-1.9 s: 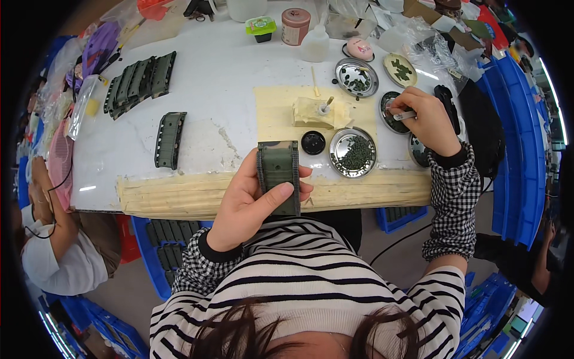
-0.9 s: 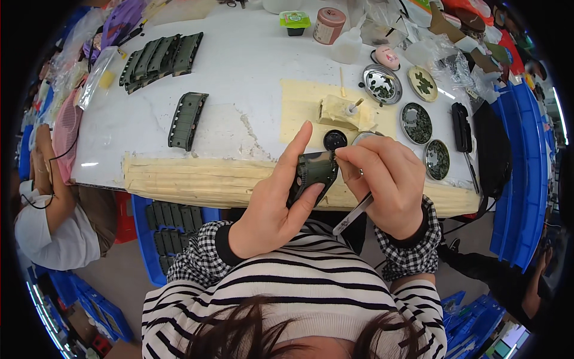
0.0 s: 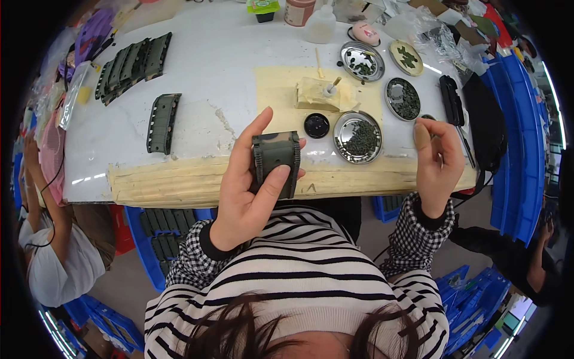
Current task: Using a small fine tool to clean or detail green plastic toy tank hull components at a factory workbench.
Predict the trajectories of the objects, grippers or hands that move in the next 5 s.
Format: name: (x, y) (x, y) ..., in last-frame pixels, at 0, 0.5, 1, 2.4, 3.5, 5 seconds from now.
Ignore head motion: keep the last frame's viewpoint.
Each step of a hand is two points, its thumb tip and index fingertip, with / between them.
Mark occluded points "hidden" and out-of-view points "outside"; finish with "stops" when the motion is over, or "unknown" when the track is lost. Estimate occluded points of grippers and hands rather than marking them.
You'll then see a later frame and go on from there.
green camouflage toy tank hull: (275, 164) (279, 167) (281, 168) (291, 170) (290, 163) (285, 175)
metal tweezers: (437, 151) (437, 136) (431, 152) (333, 209) (347, 211) (397, 142)
thin glue applicator stick: (335, 83) (335, 83) (335, 83) (335, 83) (335, 83) (328, 115)
left hand: (284, 166)/(266, 110) (285, 169)/(271, 117) (292, 168)/(299, 167) (296, 181)/(287, 115) (293, 176)/(287, 113) (273, 133)/(314, 129)
right hand: (418, 130)/(422, 125) (425, 132)/(431, 128) (418, 136)/(418, 134) (314, 159)/(310, 141) (305, 167)/(300, 146) (350, 107)/(340, 102)

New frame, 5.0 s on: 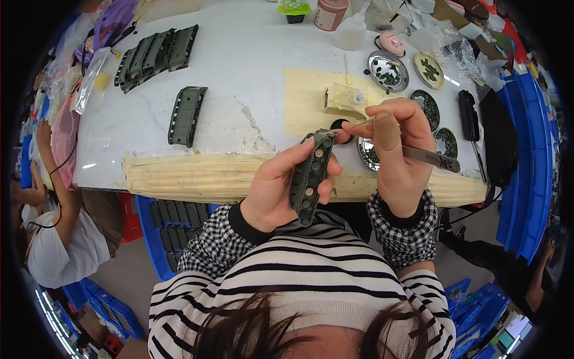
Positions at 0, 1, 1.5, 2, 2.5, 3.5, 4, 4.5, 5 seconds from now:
green camouflage toy tank hull: (311, 178) (305, 161) (304, 162) (310, 155) (235, 131) (217, 121) stops
green camouflage toy tank hull: (183, 47) (183, 47) (183, 47) (183, 47) (183, 47) (197, 24) (288, 149) (320, 173) (321, 172)
metal tweezers: (422, 155) (411, 164) (417, 159) (380, 129) (415, 160) (437, 177) (414, 158) (410, 167) (387, 209)
thin glue applicator stick: (361, 124) (358, 130) (360, 127) (359, 90) stops
left hand: (301, 135)/(340, 135) (325, 171)/(312, 112) (323, 170)/(310, 113) (286, 160)/(320, 133) (253, 142)/(222, 106) (208, 25)/(192, 32) (279, 136)/(294, 120) (315, 151)/(332, 170) (312, 148)/(324, 170)
right hand: (381, 118)/(371, 111) (368, 126)/(361, 119) (376, 120)/(367, 115) (373, 100)/(374, 84) (388, 126)/(389, 115) (435, 162)/(418, 147) (387, 145)/(391, 135) (400, 162)/(374, 158) (344, 207)/(344, 176)

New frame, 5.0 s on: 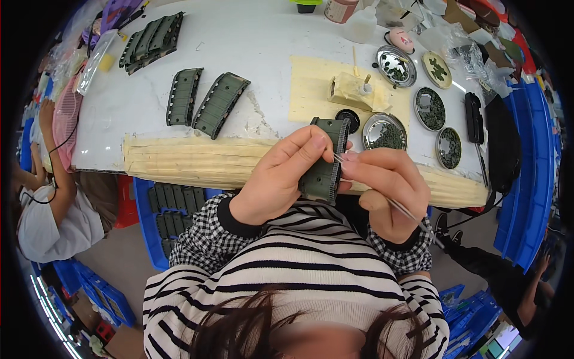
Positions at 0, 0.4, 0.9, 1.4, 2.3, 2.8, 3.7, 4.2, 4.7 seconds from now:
green camouflage toy tank hull: (324, 160) (323, 157) (322, 155) (309, 147) (274, 128) (280, 132) (281, 134) (287, 138) (296, 141)
metal tweezers: (391, 201) (382, 205) (382, 201) (419, 153) (409, 156) (394, 167) (386, 170) (385, 201) (390, 209)
left hand: (316, 135)/(327, 158) (314, 133)/(326, 156) (315, 134)/(327, 157) (316, 147)/(295, 90) (271, 121)/(278, 99) (281, 123)/(287, 104) (286, 128)/(289, 108) (286, 135)/(289, 105) (290, 136)/(296, 105)
right hand: (346, 197)/(348, 164) (345, 192)/(338, 165) (338, 195)/(340, 162) (399, 136)/(379, 132) (381, 138)/(371, 130) (354, 155)/(343, 146) (347, 155)/(338, 146) (346, 186)/(341, 163) (350, 188)/(351, 170)

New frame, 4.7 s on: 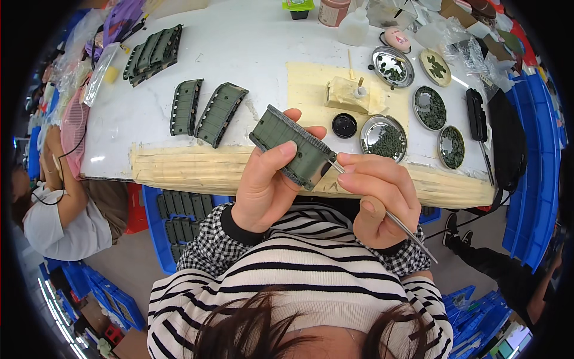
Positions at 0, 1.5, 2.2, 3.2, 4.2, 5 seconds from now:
green camouflage toy tank hull: (292, 147) (297, 145) (273, 141) (308, 154) (332, 175) (268, 150)
metal tweezers: (386, 212) (383, 209) (419, 158) (412, 155) (398, 166) (376, 145)
left hand: (286, 143)/(293, 112) (290, 143)/(294, 109) (272, 139)/(278, 110) (297, 140)/(309, 148) (316, 139)/(327, 166) (239, 127)/(258, 149)
right hand: (346, 191)/(345, 174) (351, 196)/(348, 168) (395, 141)/(384, 134) (385, 144)/(382, 144) (374, 160)/(355, 156) (342, 132)/(336, 125)

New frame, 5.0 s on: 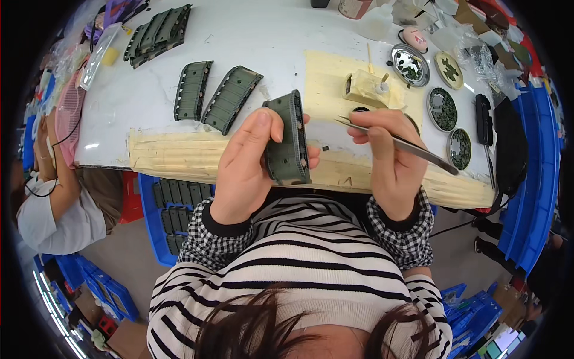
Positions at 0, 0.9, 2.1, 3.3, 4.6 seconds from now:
green camouflage toy tank hull: (288, 139) (258, 142) (327, 138) (324, 142) (291, 114)
metal tweezers: (399, 143) (331, 65) (408, 154) (402, 167) (429, 161)
left hand: (257, 113)/(276, 138) (233, 119)/(253, 137) (315, 115)/(328, 140) (316, 121)/(328, 144) (268, 98)/(290, 89)
right hand: (366, 126)/(359, 118) (304, 66)/(302, 63) (367, 142)/(353, 132) (355, 155)/(348, 138) (416, 144)/(394, 134)

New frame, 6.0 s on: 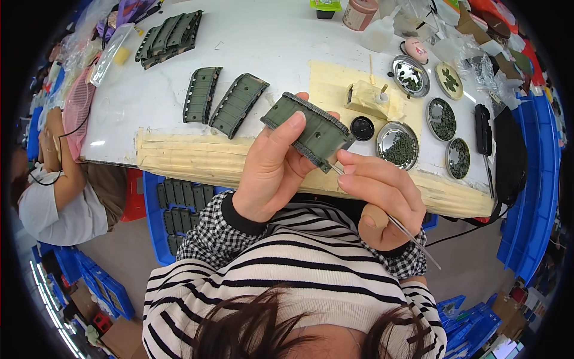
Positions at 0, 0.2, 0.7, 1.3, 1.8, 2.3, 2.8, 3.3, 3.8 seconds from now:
green camouflage toy tank hull: (307, 131) (310, 130) (319, 125) (301, 93) (304, 88) (366, 224) (332, 166) (336, 158) (336, 154)
metal tweezers: (387, 215) (389, 220) (427, 216) (396, 333) (417, 190) (432, 215) (459, 149) (453, 114) (458, 172)
left hand: (291, 114)/(308, 97) (293, 113)/(312, 96) (253, 95)/(311, 83) (248, 71)/(309, 93) (254, 65)/(312, 85) (315, 140)/(381, 180) (337, 169)/(347, 149) (339, 162)/(345, 141) (339, 158)/(345, 136)
right hand: (343, 208)/(342, 178) (342, 217)/(343, 180) (422, 237)/(394, 189) (419, 355)/(411, 358) (356, 181)/(397, 172) (365, 233)/(418, 218) (452, 124)/(452, 115) (441, 112)/(448, 112) (417, 148)/(419, 136)

